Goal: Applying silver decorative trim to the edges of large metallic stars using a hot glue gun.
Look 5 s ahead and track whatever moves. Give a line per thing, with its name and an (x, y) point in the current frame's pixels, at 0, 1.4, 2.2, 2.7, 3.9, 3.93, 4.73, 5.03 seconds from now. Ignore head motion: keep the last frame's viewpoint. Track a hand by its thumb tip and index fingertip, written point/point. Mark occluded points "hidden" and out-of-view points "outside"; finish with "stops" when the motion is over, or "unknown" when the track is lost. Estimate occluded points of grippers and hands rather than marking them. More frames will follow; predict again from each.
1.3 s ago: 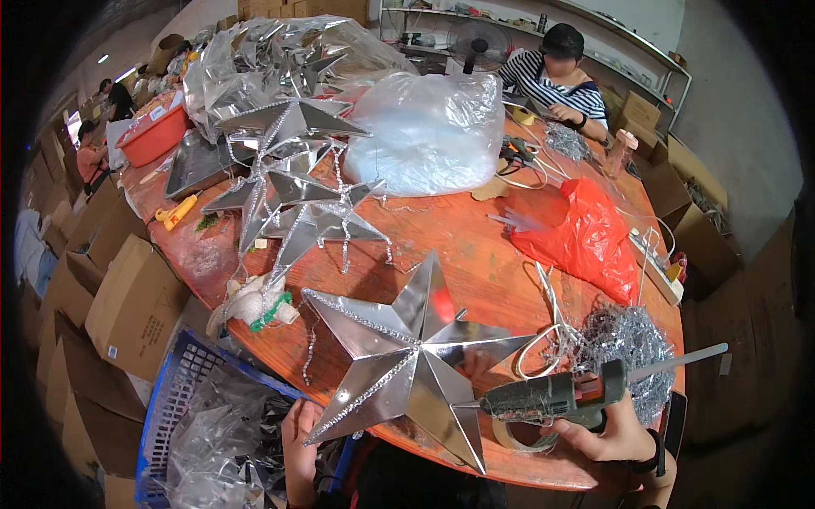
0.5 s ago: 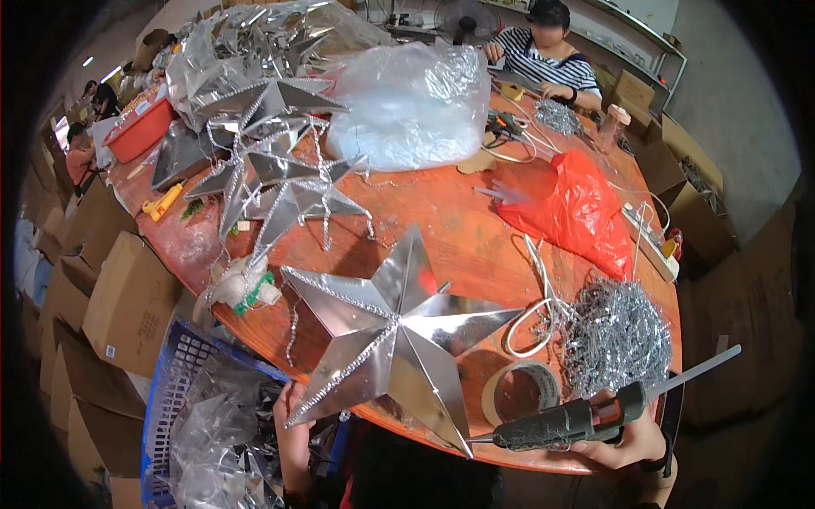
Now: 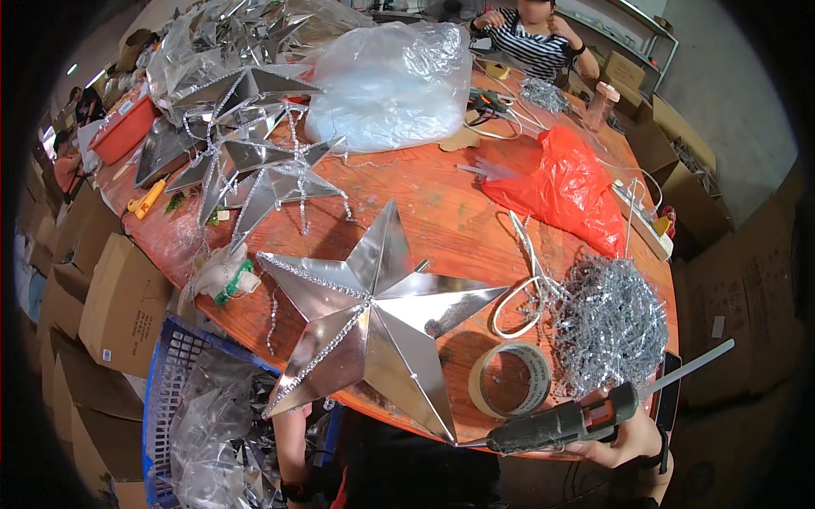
dark green hot glue gun: (567, 425) (556, 377) stops
silver trim strand: hidden hidden (724, 248) (727, 377) (473, 440) (475, 433) hidden hidden
left hand: (289, 376)/(298, 385) (215, 366)/(222, 358) (301, 508)/(320, 502) outside (350, 479)/(374, 488) (342, 479)/(367, 489) outside/(414, 452) (546, 505)/(566, 447)
right hand: (565, 457)/(567, 431) (630, 313)/(626, 303) (741, 230)/(735, 217) (755, 335)/(753, 317) (639, 370)/(616, 346) (639, 362)/(617, 337) (578, 491)/(562, 508) (563, 495)/outside

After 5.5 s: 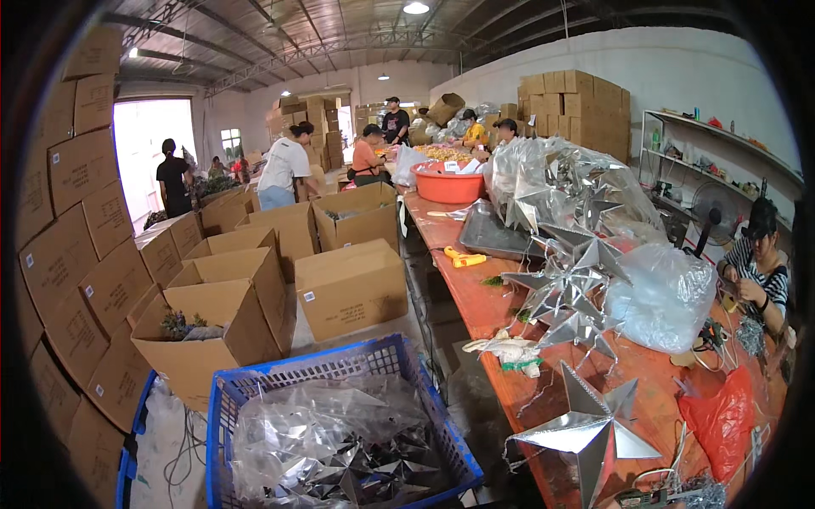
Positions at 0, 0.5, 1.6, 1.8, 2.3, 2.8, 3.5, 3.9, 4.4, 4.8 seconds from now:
silver trim strand: hidden hidden outside (599, 507) (593, 490) (598, 484) (598, 484) (598, 486) (593, 488) (587, 490)
left hand: outside/(619, 503) outside outside outside outside outside outside outside outside outside
right hand: outside outside outside (648, 483)/(655, 467) (619, 442)/(622, 426) (617, 440)/(620, 426) (621, 443)/(620, 429) stops

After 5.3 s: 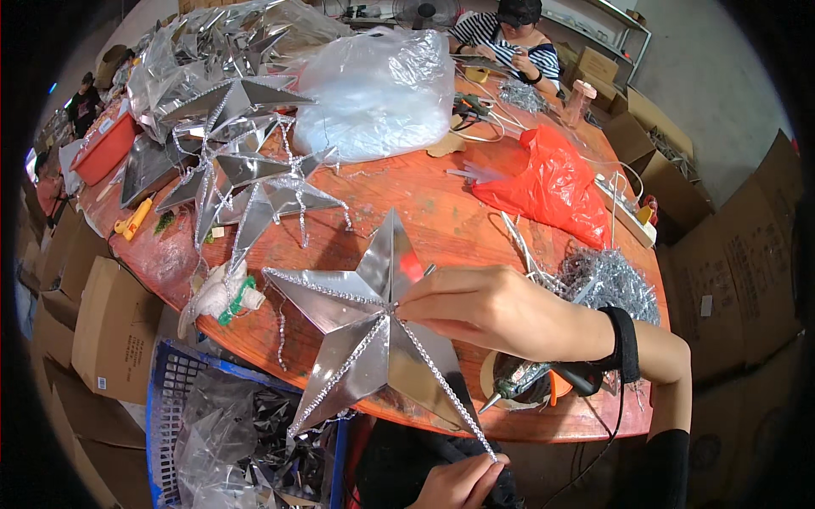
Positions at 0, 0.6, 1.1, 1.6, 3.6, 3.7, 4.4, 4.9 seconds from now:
dark green hot glue gun: (535, 375) (535, 375) (535, 354) (581, 296) (555, 353) (559, 355) (586, 399) (583, 402)
silver trim strand: (444, 384) (433, 372) (422, 371) (342, 373) (338, 376) (339, 377) (334, 379) (333, 381)
left hand: (491, 474)/(498, 464) (472, 464)/(472, 447) (358, 372)/(383, 383) (282, 373)/(292, 360) (325, 419)/(328, 424) (324, 420)/(327, 424) (312, 411)/(320, 437) (312, 411)/(322, 437)
right hand: (436, 332)/(417, 314) (499, 301)/(496, 282) (552, 383)/(562, 350) (575, 341)/(578, 318) (549, 399)/(559, 359) (552, 397)/(562, 363) (584, 434)/(585, 396) (584, 435)/(586, 400)

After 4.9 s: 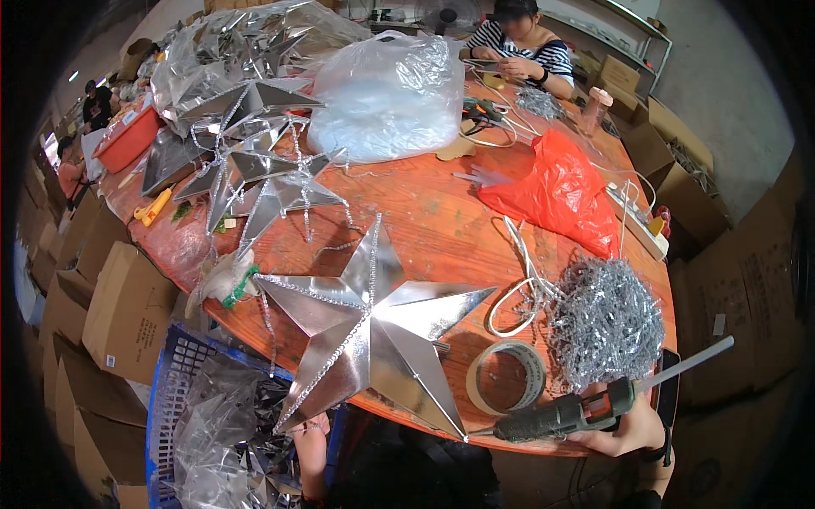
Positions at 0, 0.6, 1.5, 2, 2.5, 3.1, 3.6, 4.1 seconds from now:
dark green hot glue gun: (569, 415) (522, 365) stops
silver trim strand: hidden hidden (645, 310) (747, 268) outside (447, 477) (431, 459) outside
left hand: (307, 399)/(314, 426) (298, 396)/(304, 425) (288, 388)/(305, 400) (272, 393)/(292, 396) outside/(388, 494) (380, 485)/(382, 492) (308, 478)/(316, 486) outside/(438, 465)
right hand: (569, 450)/(575, 414) (545, 365)/(550, 354) (649, 309)/(648, 303) (747, 239)/(738, 227) outside/(512, 499) (534, 475)/(528, 454) (580, 439)/(558, 414) (534, 502)/(497, 506)

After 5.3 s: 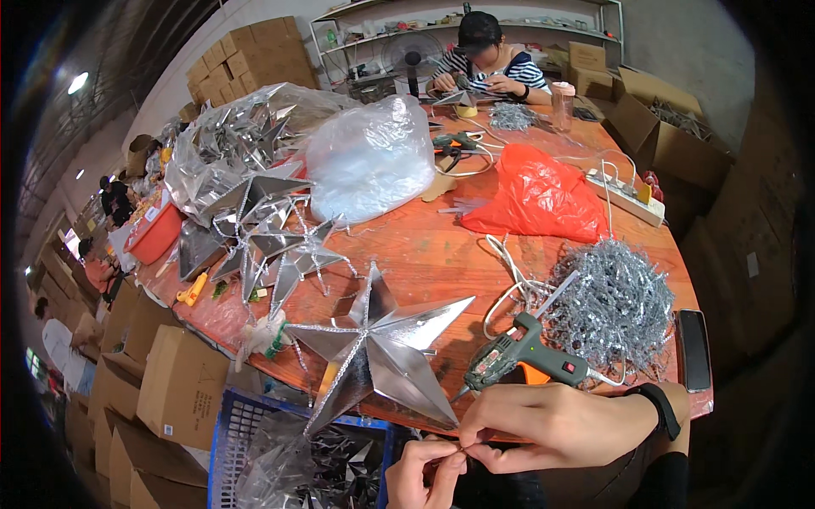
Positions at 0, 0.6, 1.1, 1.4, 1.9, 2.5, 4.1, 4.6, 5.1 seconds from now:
silver trim strand: (461, 452) (470, 431) (465, 400) (434, 394) (462, 391) (444, 390) (449, 393) (442, 391) (434, 384)
left hand: (452, 452)/(443, 446) (449, 469)/(452, 474) (506, 496)/(517, 480) (512, 487)/(519, 469) (516, 477)/(520, 461) (518, 477)/(523, 461) (515, 472)/(520, 462) (507, 468)/(512, 459) (456, 483)/(460, 469)
right hand: (488, 467)/(479, 439) (509, 407)/(501, 384) (428, 344)/(426, 324) (390, 347)/(385, 330) unknown

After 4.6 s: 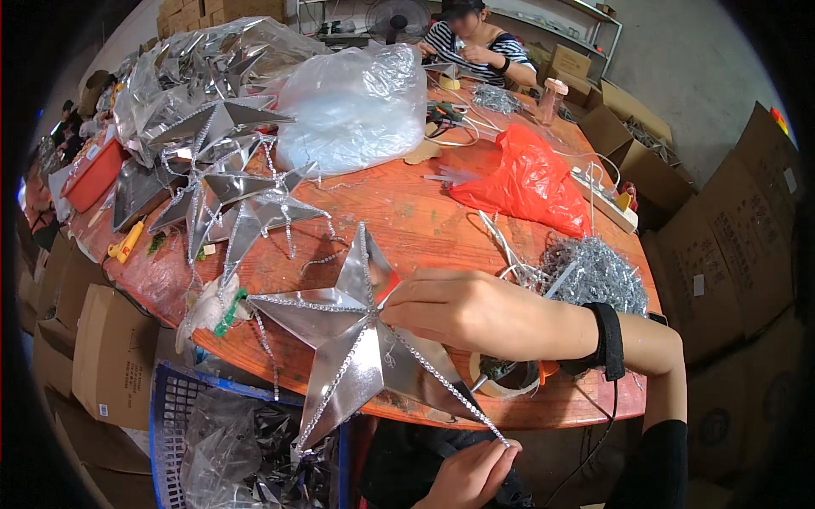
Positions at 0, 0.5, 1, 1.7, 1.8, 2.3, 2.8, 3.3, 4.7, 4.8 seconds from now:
large silver metallic star: (373, 310) (373, 310) (373, 310) (373, 310) (373, 310) (373, 310) (372, 305) (356, 310) (347, 301) (353, 303)
silver trim strand: (335, 382) (335, 382) (335, 382) (335, 382) (335, 382) (335, 382) (329, 373) (295, 345) (289, 284) (302, 283)
silver trim strand: (444, 382) (439, 374) (436, 379) (436, 379) (436, 379) (436, 379) (434, 366) (373, 391) (303, 364) (303, 359)
left hand: (507, 458)/(510, 448) (456, 479)/(459, 463) outside (382, 470)/(395, 426) (371, 491)/(383, 444) (352, 408)/(382, 438) (367, 363)/(385, 401) (300, 394)/(322, 404) (281, 398)/(259, 380) (278, 394)/(255, 374)
right hand: (432, 334)/(415, 322) (442, 337)/(416, 314) (532, 352)/(527, 320) (580, 346)/(590, 310) (587, 346)/(592, 319) (608, 320)/(603, 306) (587, 334)/(593, 312) (568, 333)/(564, 307) (569, 467)/(570, 435) (573, 447)/(585, 414)

